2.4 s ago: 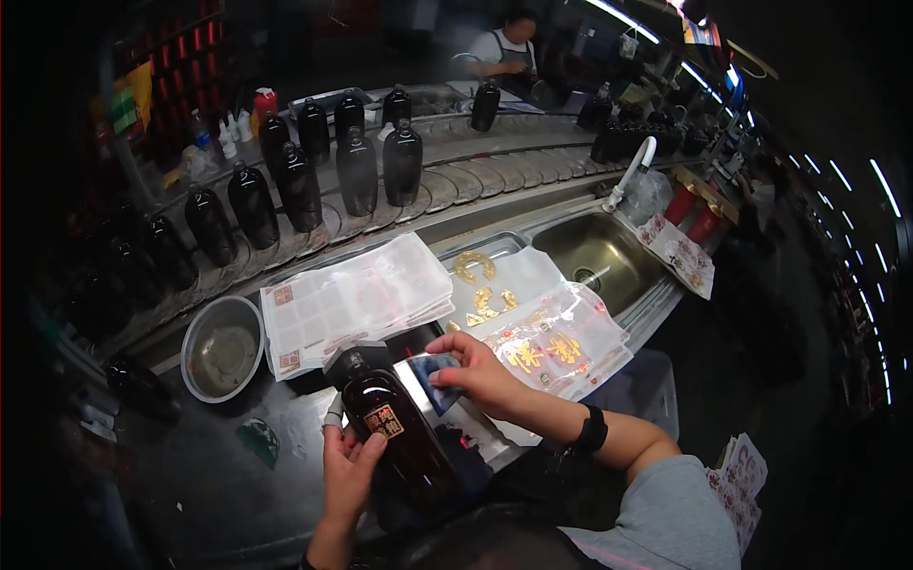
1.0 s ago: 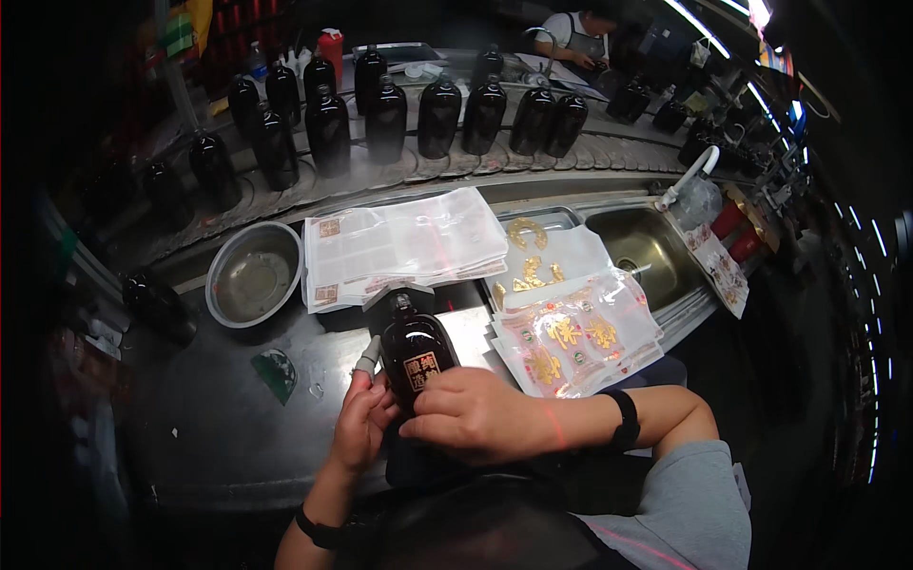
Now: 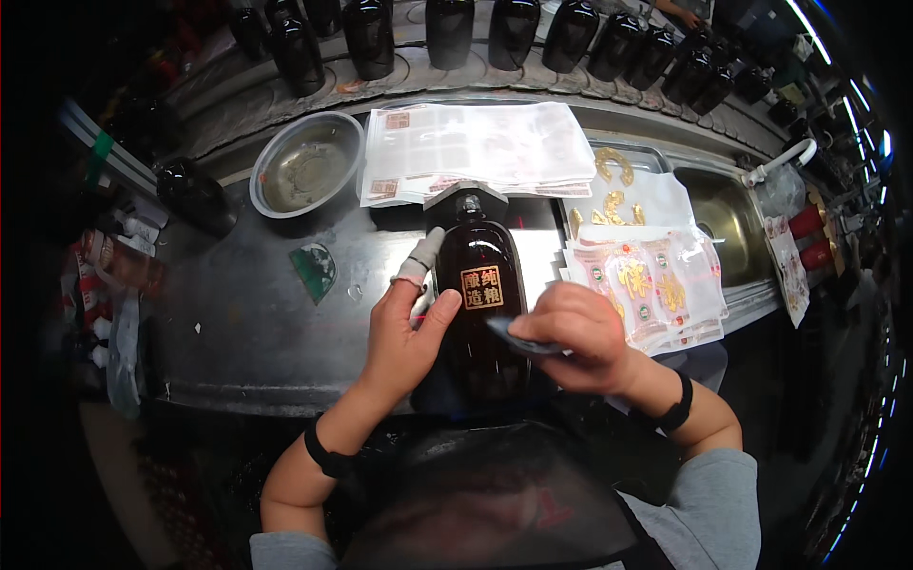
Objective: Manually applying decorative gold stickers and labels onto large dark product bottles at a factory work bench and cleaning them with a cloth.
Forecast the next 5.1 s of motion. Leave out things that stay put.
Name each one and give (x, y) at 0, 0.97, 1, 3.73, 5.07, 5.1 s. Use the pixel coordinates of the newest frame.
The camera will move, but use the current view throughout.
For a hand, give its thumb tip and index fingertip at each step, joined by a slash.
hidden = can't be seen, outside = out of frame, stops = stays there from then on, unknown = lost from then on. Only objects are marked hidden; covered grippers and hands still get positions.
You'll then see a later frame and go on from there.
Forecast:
blue rubber squeegee: (522, 339) (541, 254) (540, 260) (707, 309) (743, 242) (743, 242)
gold character decal label: (671, 292) (671, 292) (671, 292) (694, 271) (742, 211) (740, 211)
left hand: (456, 290)/(440, 238) (437, 284)/(442, 240) (440, 284)/(439, 236) (456, 398)/(454, 306) (475, 385)/(452, 292) (478, 385)/(453, 293)
right hand: (533, 335)/(523, 316) (531, 239)/(534, 218) (526, 243)/(529, 218) (711, 279)/(717, 284) (759, 213)/(759, 215) (758, 211)/(758, 213)

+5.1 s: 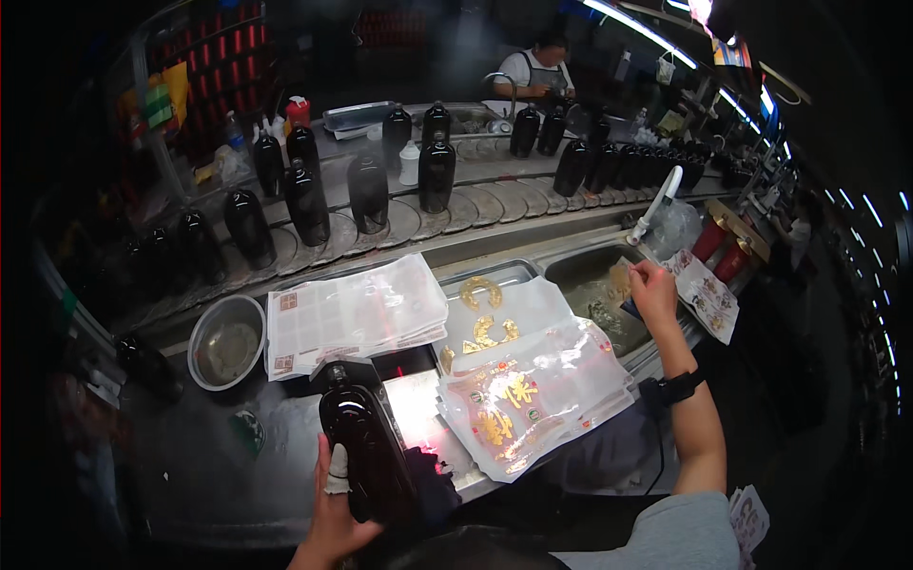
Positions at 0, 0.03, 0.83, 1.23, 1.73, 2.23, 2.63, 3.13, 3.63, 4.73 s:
large dark glass bottle: (365, 446) (364, 445) (365, 445) (359, 441) stops
blue rubber squeegee: (631, 306) (628, 308) (514, 419) (469, 485) (406, 403) (402, 399) hidden hidden hidden hidden
gold character decal label: (619, 279) (615, 281) (440, 391) (386, 471) (354, 434) (359, 432) (345, 431) (343, 428) (344, 428) (354, 430)
left hand: (389, 510)/(339, 442) (390, 510)/(339, 442) (399, 503)/(344, 439) (390, 507)/(339, 440) (379, 510)/(313, 431) (377, 504)/(313, 431) (370, 492)/(313, 428) (369, 492)/(312, 427) (369, 490)/(312, 427) (339, 438)/(319, 409)
right hand: (638, 272)/(639, 274) (633, 272)/(636, 274) (468, 360)/(470, 349) (395, 430)/(392, 419) (342, 392)/(346, 391) (354, 378)/(356, 366) (366, 464)/(337, 388) (365, 469)/(336, 386) (365, 468)/(337, 383) (365, 422)/(373, 386)

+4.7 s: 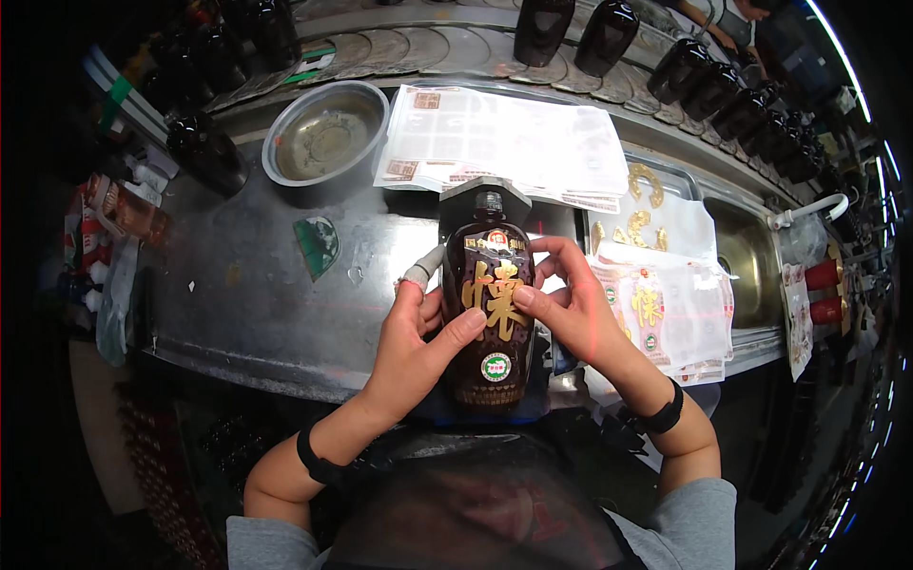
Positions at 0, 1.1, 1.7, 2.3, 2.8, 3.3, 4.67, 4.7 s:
left hand: (481, 312)/(450, 255) (482, 233)/(470, 217) (485, 256)/(469, 229) (476, 253)/(468, 227) (462, 263)/(451, 235) (478, 314)/(455, 243) (478, 291)/(461, 241) (478, 291)/(461, 242)
right hand: (514, 296)/(530, 247) (513, 245)/(515, 238) (507, 256)/(515, 237) (509, 260)/(516, 238) (522, 265)/(519, 247) (521, 319)/(525, 265) stops

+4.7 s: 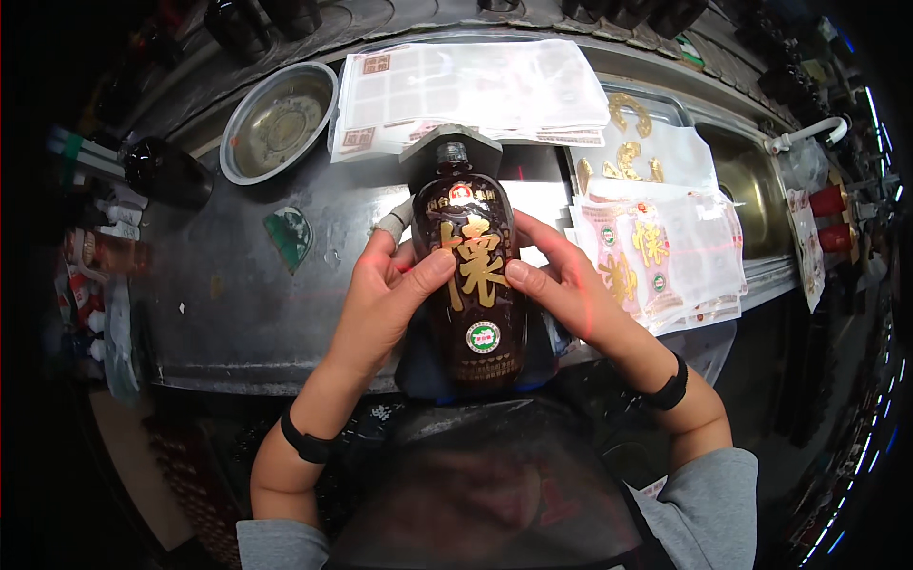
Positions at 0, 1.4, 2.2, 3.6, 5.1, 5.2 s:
blue rubber squeegee: hidden (551, 312) hidden hidden (483, 342) (483, 358)
gold character decal label: (474, 265) (476, 264) (474, 251) (474, 242) (473, 251) (477, 250)
left hand: (450, 252)/(429, 203) (451, 243)/(429, 204) (460, 352)/(415, 252) unknown
right hand: (505, 267)/(504, 214) (499, 237)/(494, 225) (518, 336)/(519, 271) (516, 332)/(517, 266) (516, 374)/(493, 372) (508, 382)/(487, 382)

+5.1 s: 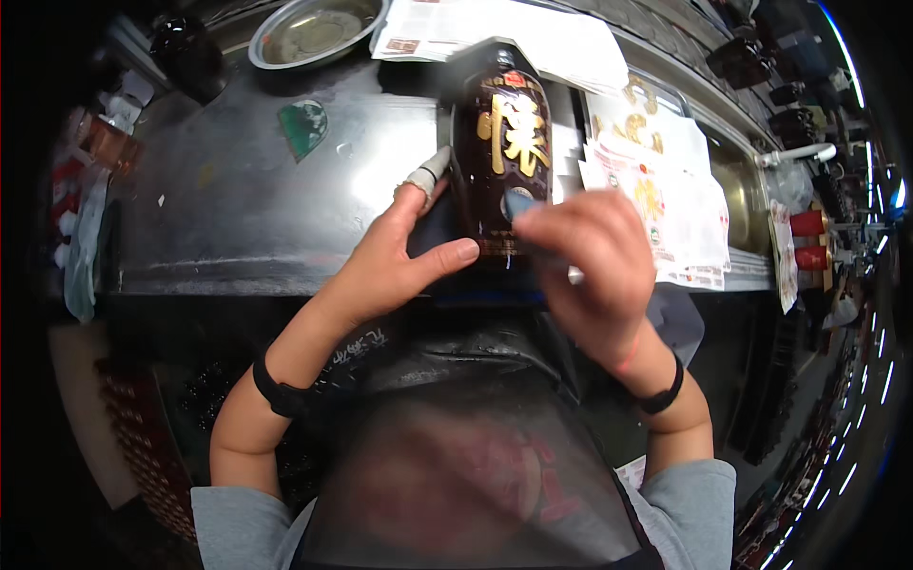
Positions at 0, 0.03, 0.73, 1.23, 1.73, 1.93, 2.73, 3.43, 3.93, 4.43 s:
large dark glass bottle: (504, 154) (505, 154) (497, 156) (508, 163) (507, 157) (502, 155) (507, 163) (505, 163) (504, 165) (498, 172)
blue rubber squeegee: (522, 208) (518, 226) (557, 232) (589, 245) (581, 248) (568, 225) (497, 312) (553, 261) (587, 158) (555, 171)
gold character decal label: (512, 140) (515, 140) (505, 140) (516, 147) (515, 142) (512, 139) (539, 146) (527, 147) (513, 155) (503, 162)
left hand: (478, 249)/(447, 153) (478, 249)/(450, 155) (489, 248)/(449, 163) (498, 250)/(456, 163) (500, 250)/(458, 162) (498, 249)/(453, 159) (488, 261)/(464, 181) (481, 275)/(455, 172) (467, 160)/(434, 123) (511, 80)/(479, 101)
right hand: (546, 256)/(534, 234) (537, 265)/(525, 246) (551, 210)/(570, 197) (584, 220)/(600, 213) (579, 222)/(593, 219) (566, 199)/(583, 192) (487, 313)/(480, 295) (527, 274)/(541, 249) (593, 129)/(588, 121) (527, 101)/(527, 111)

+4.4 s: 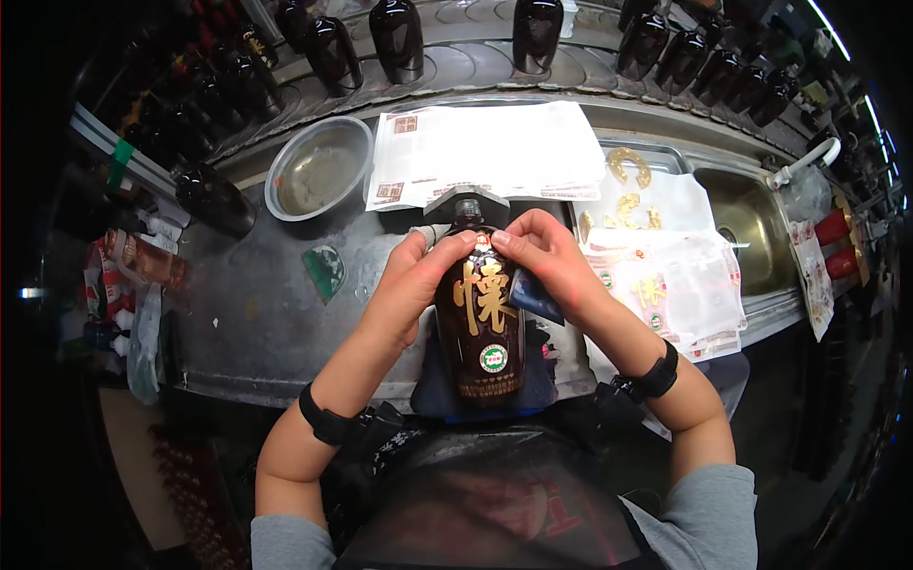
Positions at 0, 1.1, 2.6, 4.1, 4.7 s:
blue rubber squeegee: (535, 296) (539, 306) (539, 317) (521, 214) (515, 212)
left hand: (472, 232)/(456, 245) (445, 230)/(465, 239) (463, 255)/(457, 248) (482, 335)/(446, 277) (485, 334)/(456, 248)
right hand: (498, 237)/(504, 241) (495, 234)/(505, 239) (498, 257)/(504, 235) (509, 205)/(509, 180) (502, 202)/(505, 178)

